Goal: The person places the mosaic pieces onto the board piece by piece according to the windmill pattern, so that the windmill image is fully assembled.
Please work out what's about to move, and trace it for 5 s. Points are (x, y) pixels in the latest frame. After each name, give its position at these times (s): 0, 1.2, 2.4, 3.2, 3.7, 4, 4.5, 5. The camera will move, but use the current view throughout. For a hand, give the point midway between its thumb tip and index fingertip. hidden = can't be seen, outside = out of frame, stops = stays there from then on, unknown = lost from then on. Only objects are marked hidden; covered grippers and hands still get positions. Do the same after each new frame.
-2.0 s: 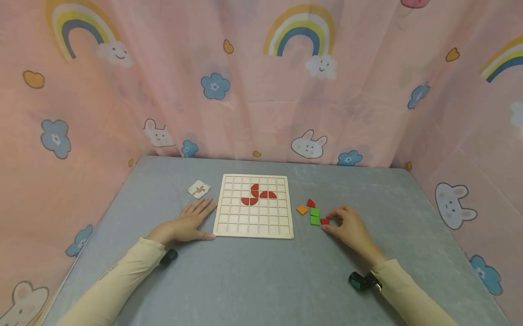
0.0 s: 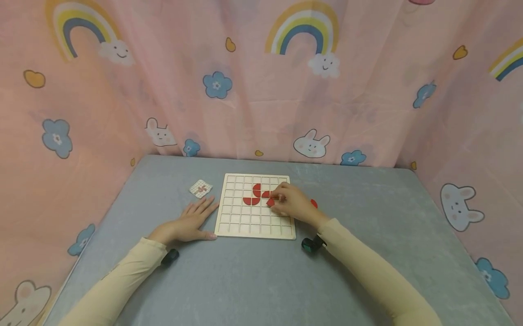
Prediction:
right hand: (277, 202) (274, 200) (271, 202) (270, 202) (270, 201) (270, 202) (272, 199) (287, 197)

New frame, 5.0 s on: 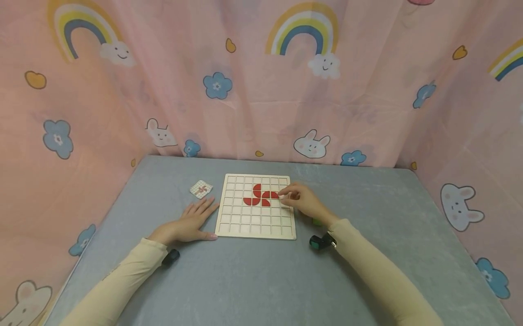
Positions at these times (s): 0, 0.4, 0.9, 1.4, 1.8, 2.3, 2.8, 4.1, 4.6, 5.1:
red quarter-circle tile: (314, 202) (314, 203) (313, 204) (313, 204) (313, 204) (312, 205) (313, 204) (303, 203) (290, 206) (274, 208)
right hand: (287, 197) (307, 200) (321, 201) (321, 201) (320, 203) (319, 204) (319, 205) (309, 205) (297, 208) (281, 211)

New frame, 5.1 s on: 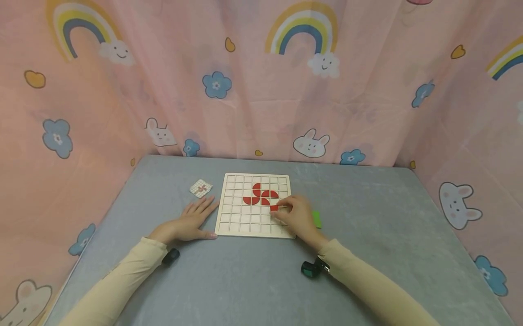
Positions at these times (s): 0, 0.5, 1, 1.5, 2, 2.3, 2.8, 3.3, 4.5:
right hand: (281, 210) (274, 210) (273, 210) (272, 209) (272, 210) (272, 210) (278, 206) (308, 199) (324, 213)

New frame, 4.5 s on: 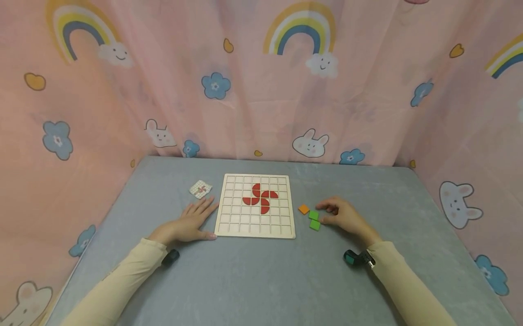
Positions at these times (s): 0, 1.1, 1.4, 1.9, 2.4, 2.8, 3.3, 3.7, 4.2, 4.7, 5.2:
green square tile: (314, 215) (313, 215) (313, 215) (314, 213) (302, 206) (290, 204) (274, 204) (264, 206) (257, 207) stops
right hand: (323, 213) (323, 217) (323, 216) (323, 213) (311, 207) (300, 205) (284, 206) (274, 207) (267, 208) stops

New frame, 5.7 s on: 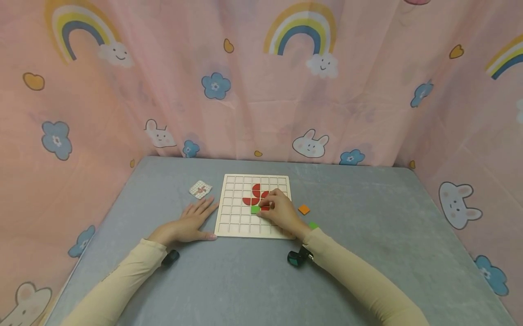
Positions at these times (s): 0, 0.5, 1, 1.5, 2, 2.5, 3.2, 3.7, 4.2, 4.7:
right hand: (265, 210) (265, 210) (265, 210) (267, 209) (288, 204) (308, 205) (313, 208) stops

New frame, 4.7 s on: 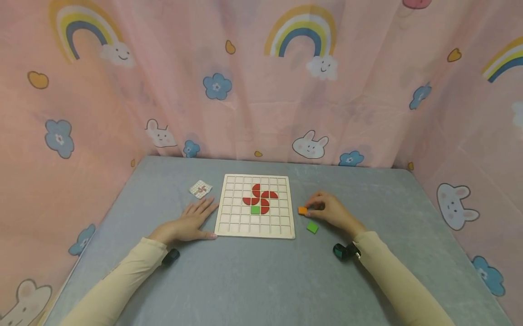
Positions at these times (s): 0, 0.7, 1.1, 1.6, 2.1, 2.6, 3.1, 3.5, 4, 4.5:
orange square tile: (302, 210) (296, 208) (287, 210) (277, 213) (264, 216) (258, 217) stops
right hand: (311, 210) (304, 209) (296, 210) (285, 214) (274, 216) (267, 217) stops

